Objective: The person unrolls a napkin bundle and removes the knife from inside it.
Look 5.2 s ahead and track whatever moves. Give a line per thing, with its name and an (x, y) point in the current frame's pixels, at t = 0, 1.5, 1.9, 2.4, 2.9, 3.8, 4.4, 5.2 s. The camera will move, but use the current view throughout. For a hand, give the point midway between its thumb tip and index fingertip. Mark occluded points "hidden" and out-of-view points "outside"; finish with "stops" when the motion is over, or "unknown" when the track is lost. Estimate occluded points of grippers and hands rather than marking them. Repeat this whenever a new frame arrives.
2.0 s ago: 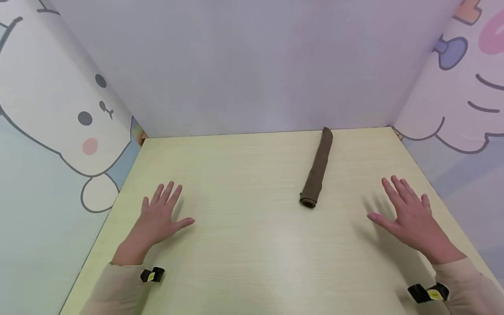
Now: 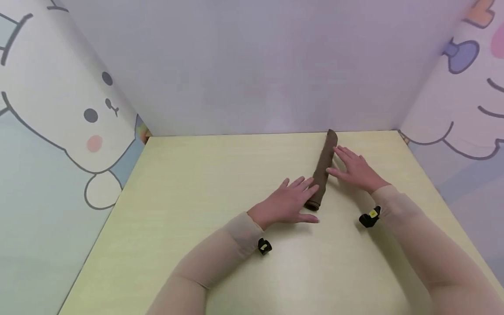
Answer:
brown rolled cloth napkin: (322, 172) (323, 172) (318, 175) (309, 180) (304, 183) (301, 188) stops
left hand: (321, 205) (322, 205) (316, 209) (307, 216) (303, 220) (297, 212) stops
right hand: (334, 160) (324, 163) (319, 166) unknown

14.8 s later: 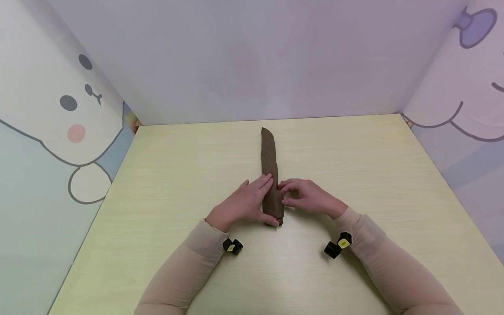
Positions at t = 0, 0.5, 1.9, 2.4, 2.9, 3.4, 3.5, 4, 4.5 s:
right hand: (283, 201) (283, 203) (286, 201) (296, 211) (300, 208) (288, 208) (285, 208) (274, 208) (274, 204)

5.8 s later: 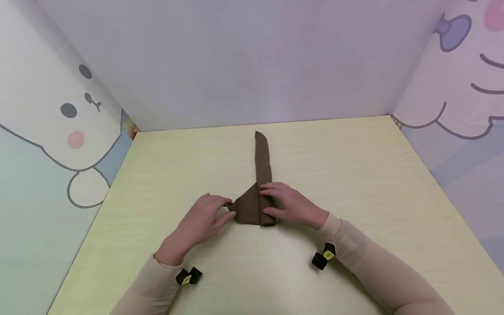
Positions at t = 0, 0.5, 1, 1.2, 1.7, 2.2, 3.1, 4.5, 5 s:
left hand: (232, 210) (224, 210) (219, 218) (218, 218) (237, 209) (245, 210) (238, 208) (237, 202) (237, 202)

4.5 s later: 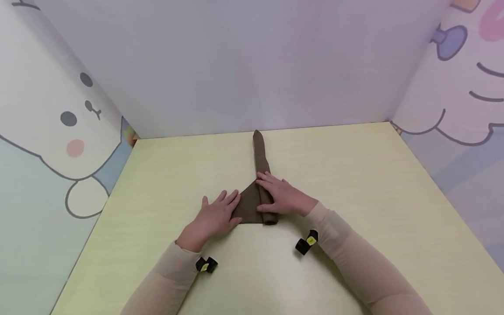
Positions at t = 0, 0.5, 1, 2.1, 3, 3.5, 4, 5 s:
left hand: (240, 209) (240, 210) (239, 209) (240, 209) (236, 209) (236, 209) (247, 209) (254, 207)
right hand: (257, 195) (258, 195) (260, 194) (264, 193) (267, 192) (273, 191) (274, 191) unknown

